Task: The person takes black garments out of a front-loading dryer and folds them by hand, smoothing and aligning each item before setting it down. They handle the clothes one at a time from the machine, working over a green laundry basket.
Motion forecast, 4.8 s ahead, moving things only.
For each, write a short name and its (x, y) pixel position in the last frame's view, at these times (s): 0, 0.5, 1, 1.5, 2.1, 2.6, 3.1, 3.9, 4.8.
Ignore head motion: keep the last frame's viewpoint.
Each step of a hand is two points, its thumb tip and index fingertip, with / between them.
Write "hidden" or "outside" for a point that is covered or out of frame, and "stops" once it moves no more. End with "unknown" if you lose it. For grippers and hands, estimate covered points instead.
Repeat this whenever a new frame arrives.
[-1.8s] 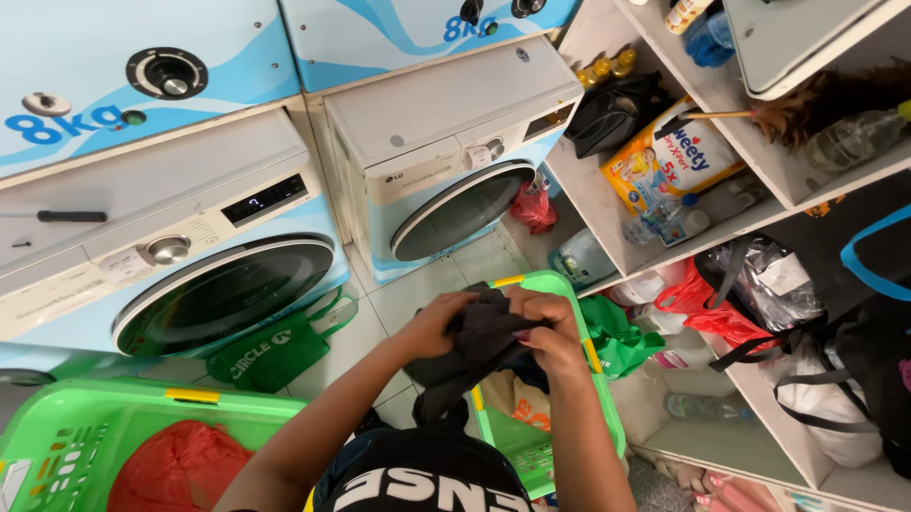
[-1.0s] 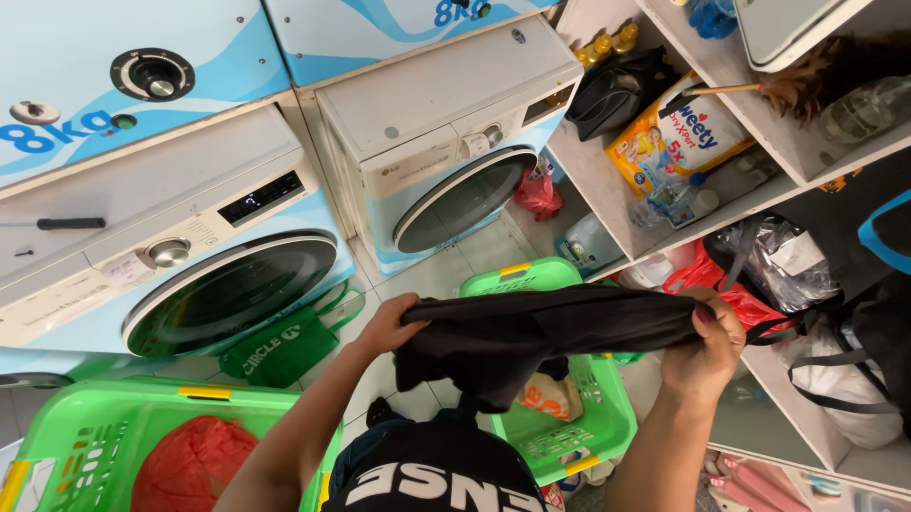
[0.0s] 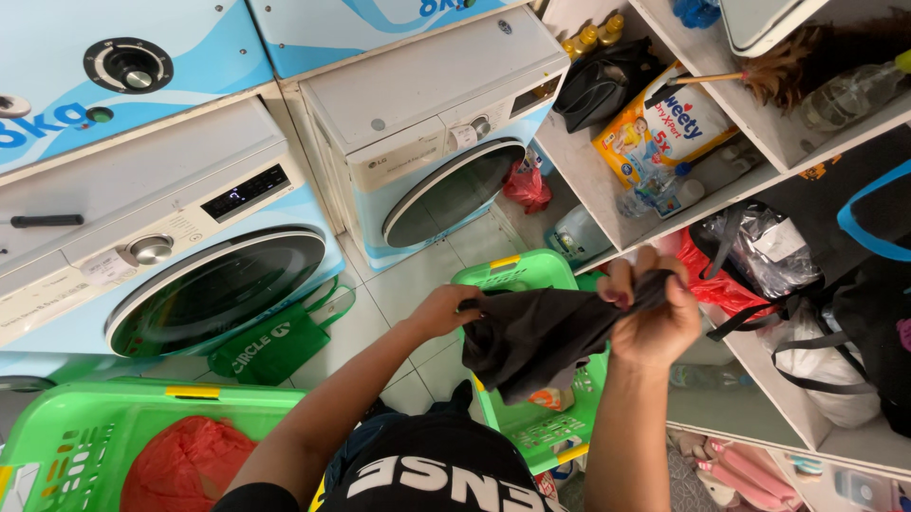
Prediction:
dark charcoal-black garment: (538, 334) (534, 319) (458, 335) (467, 360) (495, 332) (503, 333) (505, 337) (540, 336) (556, 313)
left hand: (481, 317)/(484, 302) (477, 277)/(482, 268) (485, 293)/(486, 289) (464, 337)/(459, 316) (444, 312)/(451, 285) (403, 258)/(397, 241) (415, 266)/(405, 247) (414, 313)/(403, 301) (439, 234)/(424, 225)
right hand: (679, 286)/(665, 299) (651, 295)/(661, 297) (490, 314)/(494, 305) (489, 329)/(490, 325) (557, 325)/(561, 322) (585, 327)/(585, 327) (602, 330)/(604, 326) (680, 325)/(678, 328) (669, 313)/(669, 311)

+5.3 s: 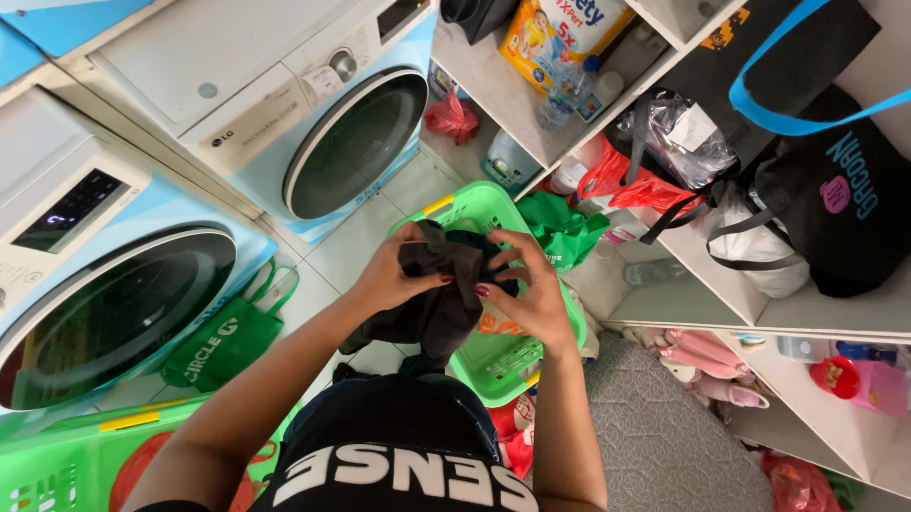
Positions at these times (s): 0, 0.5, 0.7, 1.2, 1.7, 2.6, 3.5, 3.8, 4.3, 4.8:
dark charcoal-black garment: (444, 289) (480, 261) (483, 261) (504, 265) (532, 255) (451, 274) (451, 274) (451, 274) (451, 274) hidden
left hand: (447, 282)/(429, 259) (494, 275)/(483, 262) (473, 260)/(466, 251) (445, 275)/(416, 255) (472, 266)/(458, 251) (474, 257)/(464, 241) (313, 306)/(319, 293) (164, 364)/(172, 347) outside outside
right hand: (479, 295)/(493, 235) (452, 297)/(465, 255) (491, 269)/(507, 230) (546, 261)/(546, 225) (562, 262)/(565, 215) (546, 228)/(559, 210) (405, 244)/(404, 233) (273, 254)/(271, 242) (60, 240)/(56, 228) outside

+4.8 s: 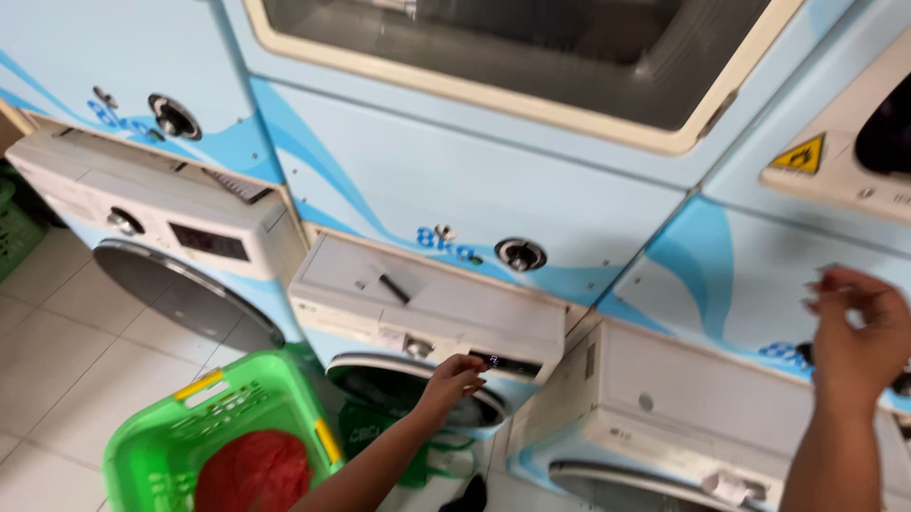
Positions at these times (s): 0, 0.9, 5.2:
left hand: (478, 367)/(485, 359) (520, 278)/(525, 273) unknown
right hand: (830, 300)/(833, 289) (830, 152)/(831, 136) (847, 183)/(857, 176)

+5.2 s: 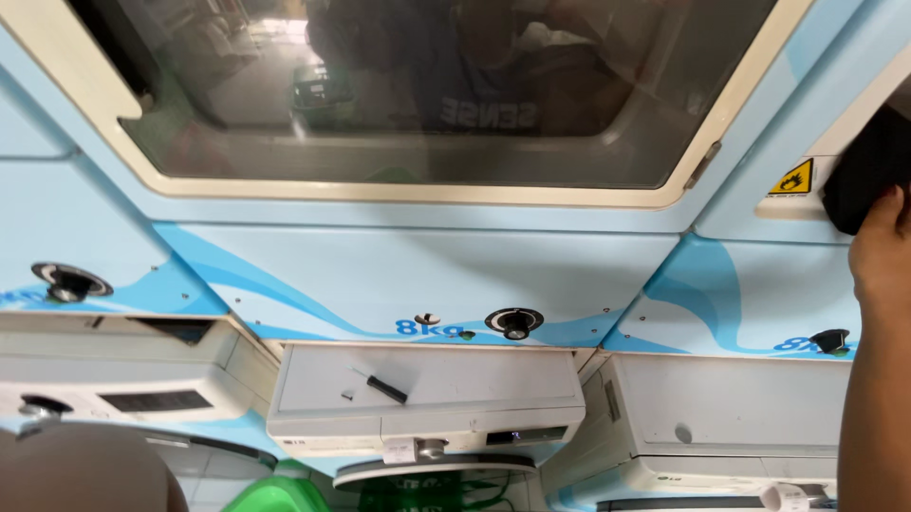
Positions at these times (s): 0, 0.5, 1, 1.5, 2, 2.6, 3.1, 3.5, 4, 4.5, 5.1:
black garment with small logo: (868, 171) (857, 187) (847, 202) outside outside outside (693, 456) outside outside outside outside

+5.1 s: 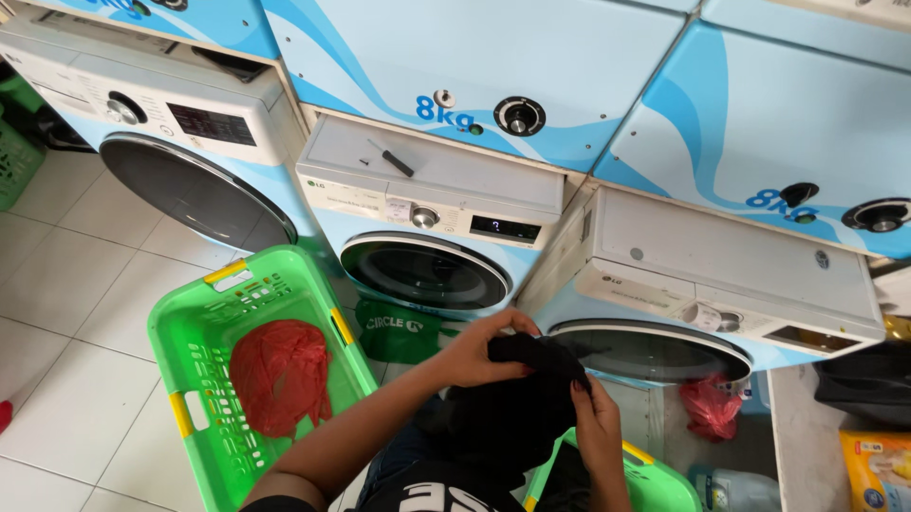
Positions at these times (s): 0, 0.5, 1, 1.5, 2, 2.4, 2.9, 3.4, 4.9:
black garment with small logo: (515, 398) (535, 423) (546, 450) (513, 411) (540, 434) (543, 441) (548, 433) (553, 436) (537, 401)
left hand: (522, 373)/(532, 337) (527, 419)/(573, 359) (556, 445)/(558, 442) (572, 408)/(570, 412) (582, 440)/(581, 436) (569, 428)/(569, 412) (581, 431)/(584, 415) (568, 451)/(568, 413) (512, 341)/(526, 347)
right hand: (575, 384)/(566, 371) (577, 396)/(560, 384) (599, 408)/(606, 415) (573, 429)/(567, 428) (572, 428)/(571, 410) (585, 434)/(578, 428) (569, 429)/(562, 410) (616, 433)/(613, 400) (592, 420)/(594, 394)

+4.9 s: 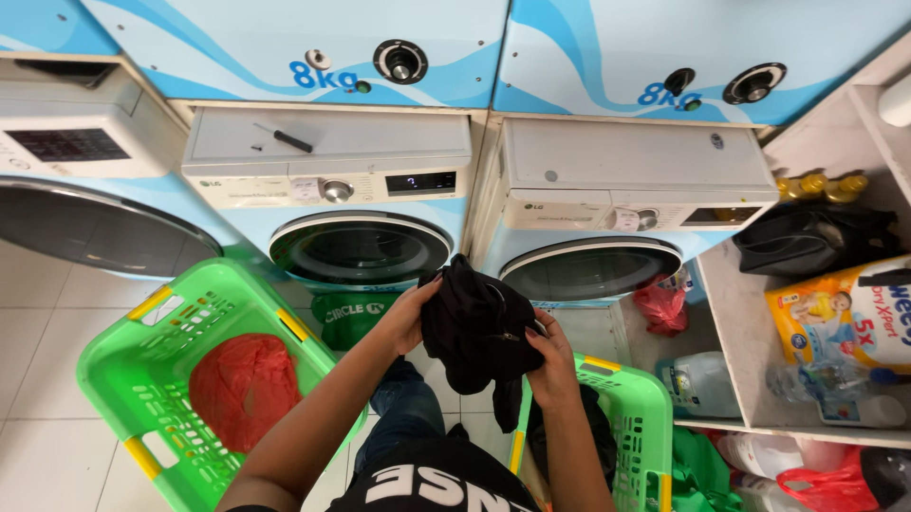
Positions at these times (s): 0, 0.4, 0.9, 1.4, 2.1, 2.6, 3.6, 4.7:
black garment with small logo: (477, 330) (449, 319) (469, 316) (476, 315) (470, 328) (468, 351) (481, 390) (481, 330)
left hand: (439, 280)/(456, 283) (404, 249)/(418, 256) (424, 274)/(413, 295) (466, 370)/(443, 341) (359, 271)/(308, 252) (376, 264)/(355, 221) (466, 374)/(479, 342) (467, 310)/(479, 308)
right hand: (530, 332)/(530, 309) (510, 354)/(517, 324) (512, 311)/(501, 306) (504, 294)/(487, 286) (581, 340)/(557, 330) (607, 357)/(609, 343) (509, 378)/(509, 362) (490, 354)/(484, 345)

